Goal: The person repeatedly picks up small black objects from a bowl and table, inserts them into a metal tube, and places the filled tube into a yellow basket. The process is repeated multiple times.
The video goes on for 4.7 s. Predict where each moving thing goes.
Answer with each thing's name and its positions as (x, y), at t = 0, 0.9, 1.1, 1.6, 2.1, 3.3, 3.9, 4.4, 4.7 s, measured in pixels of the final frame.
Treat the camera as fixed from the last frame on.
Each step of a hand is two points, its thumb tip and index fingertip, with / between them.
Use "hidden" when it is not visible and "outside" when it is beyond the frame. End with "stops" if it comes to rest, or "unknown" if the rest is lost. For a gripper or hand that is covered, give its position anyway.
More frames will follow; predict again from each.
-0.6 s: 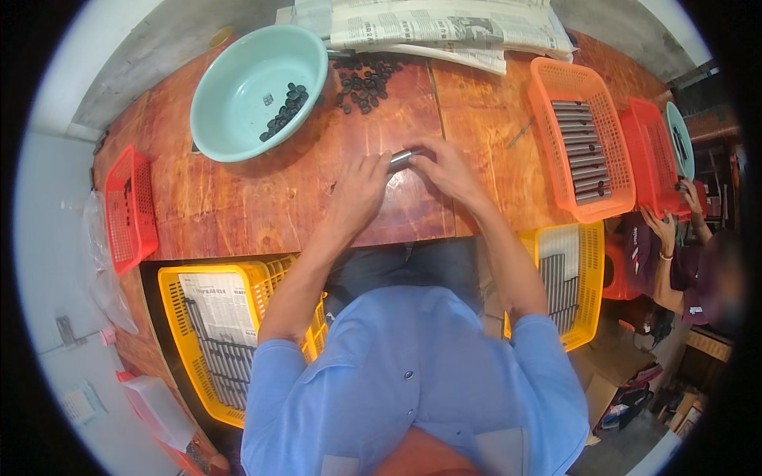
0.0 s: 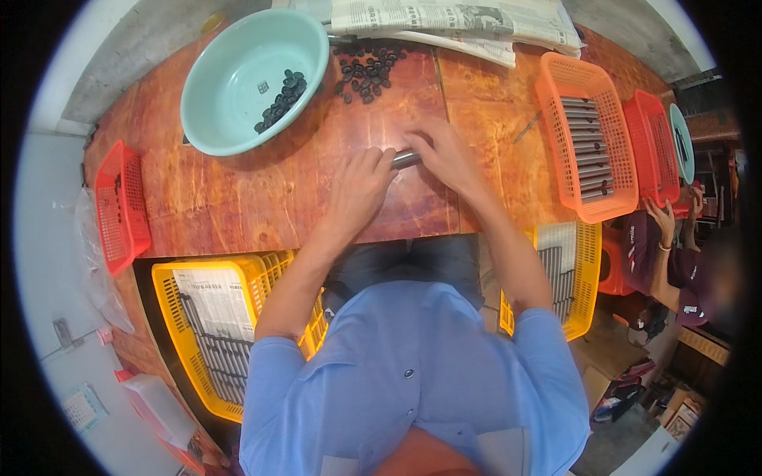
grey metal tube: (396, 161) (396, 176) (397, 170) (396, 166) (386, 154) (396, 179) (404, 202) (389, 206) (364, 206)
left hand: (393, 175)/(393, 154) (394, 188)/(393, 163) (395, 183)/(394, 161) (394, 179)/(392, 159) (389, 164)/(385, 145) (402, 192)/(396, 163) (432, 199)/(424, 203) (414, 205)/(403, 222) (316, 149)/(349, 134)
right hand: (412, 139)/(412, 132) (389, 126)/(397, 121) (391, 123)/(399, 118) (391, 118)/(400, 115) (411, 98)/(409, 105) (391, 203)/(381, 170) (381, 212)/(378, 190) (377, 231)/(381, 214) (359, 229)/(359, 225)

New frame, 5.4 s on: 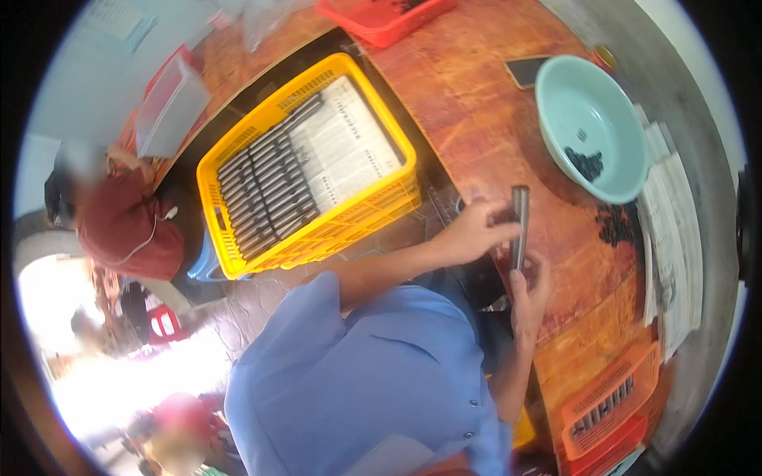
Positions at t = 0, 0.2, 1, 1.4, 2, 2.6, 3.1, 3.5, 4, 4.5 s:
grey metal tube: (519, 228) (412, 142) (312, 123) (312, 125) (311, 125) hidden hidden hidden hidden hidden
grey metal tube: hidden hidden hidden hidden hidden hidden (596, 398) (590, 394) (602, 397) (608, 366)
left hand: (517, 229)/(520, 228) (395, 127)/(409, 127) (303, 122)/(311, 127) (303, 123)/(310, 131) (309, 123)/(317, 133) (343, 102)/(347, 109) (519, 231)/(519, 231) (528, 250)/(525, 249) (530, 254)/(527, 251) (569, 302)/(574, 298)
right hand: (513, 268)/(522, 252) (526, 259)/(533, 247) (529, 258)/(530, 256) (528, 258)/(529, 258) (528, 258)/(529, 256) (530, 278)/(537, 273) (606, 412)/(607, 409) (593, 407)/(593, 408) (616, 406)/(619, 408) (639, 370)/(652, 357)

